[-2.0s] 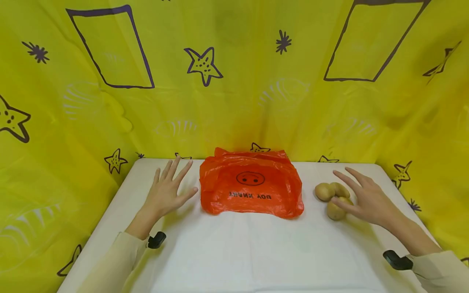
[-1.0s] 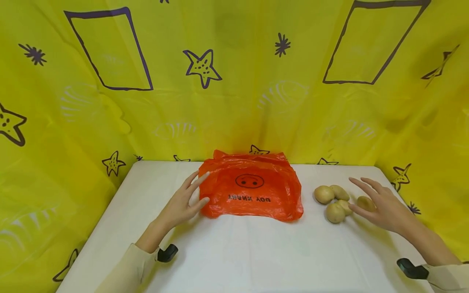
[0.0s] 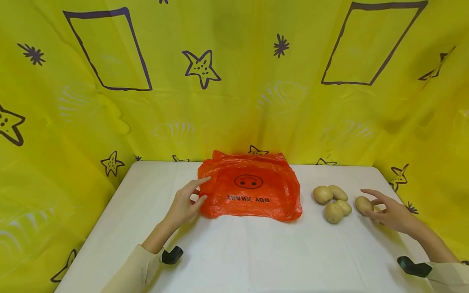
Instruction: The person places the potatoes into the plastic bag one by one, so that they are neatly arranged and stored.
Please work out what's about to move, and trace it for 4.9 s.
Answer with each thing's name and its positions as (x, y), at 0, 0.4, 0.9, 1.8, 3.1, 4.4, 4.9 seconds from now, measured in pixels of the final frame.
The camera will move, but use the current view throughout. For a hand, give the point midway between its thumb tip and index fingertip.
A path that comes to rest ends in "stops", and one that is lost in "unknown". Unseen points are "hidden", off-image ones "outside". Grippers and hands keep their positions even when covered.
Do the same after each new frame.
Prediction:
yellow potato: (363, 205) (363, 205) (362, 205) (364, 205) (353, 195) (312, 192) (292, 193)
right hand: (367, 201) (362, 204) (362, 205) (365, 205) (355, 197) (314, 195) (293, 195)

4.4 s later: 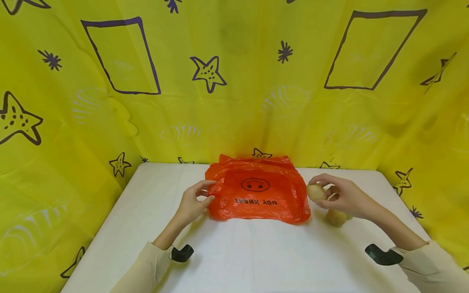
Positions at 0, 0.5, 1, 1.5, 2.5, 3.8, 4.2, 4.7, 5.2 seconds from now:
yellow potato: (316, 193) (296, 194) (273, 196) (254, 195) (236, 193) (231, 192) stops
right hand: (317, 196) (297, 197) (274, 198) (254, 197) (236, 193) (231, 192) stops

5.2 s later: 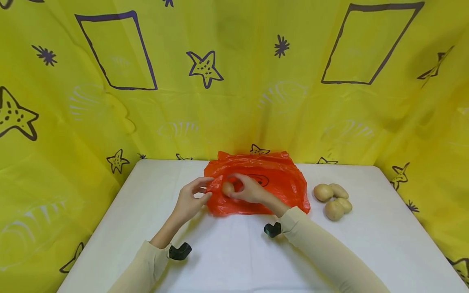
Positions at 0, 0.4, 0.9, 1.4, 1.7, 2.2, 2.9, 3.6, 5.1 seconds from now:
right hand: (230, 187) (234, 187) (238, 192) (241, 198) (245, 201) (263, 204) (290, 206) (320, 207) (337, 212)

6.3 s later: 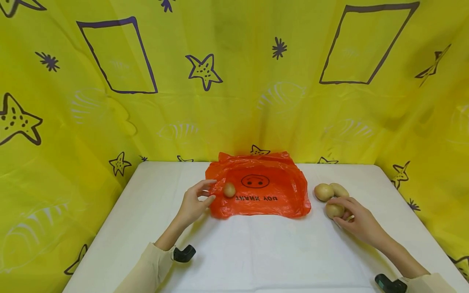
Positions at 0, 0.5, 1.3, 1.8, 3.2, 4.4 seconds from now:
yellow potato: (334, 209) (335, 209) (334, 209) (329, 207) (315, 199) (280, 192)
right hand: (336, 213) (335, 213) (333, 212) (331, 209) (317, 202) (282, 195)

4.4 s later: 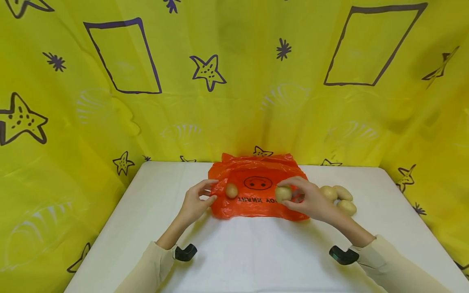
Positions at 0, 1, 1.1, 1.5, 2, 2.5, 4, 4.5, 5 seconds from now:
yellow potato: (284, 194) (260, 191) (258, 190) (253, 189) (248, 188) (246, 189) (246, 189) (247, 187) (250, 186)
right hand: (285, 197) (260, 192) (258, 192) (253, 190) (248, 188) (246, 187) (246, 188) (248, 188) (251, 191)

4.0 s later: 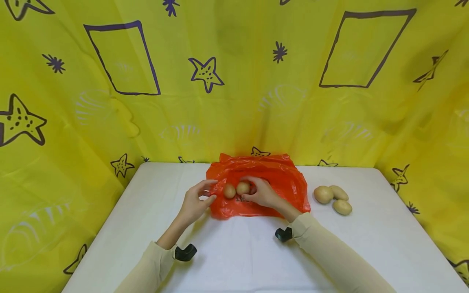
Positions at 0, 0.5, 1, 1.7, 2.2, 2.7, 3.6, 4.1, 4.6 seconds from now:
right hand: (244, 188) (246, 189) (249, 191) (252, 200) (252, 202) (260, 204) (281, 197) (290, 188) (307, 183)

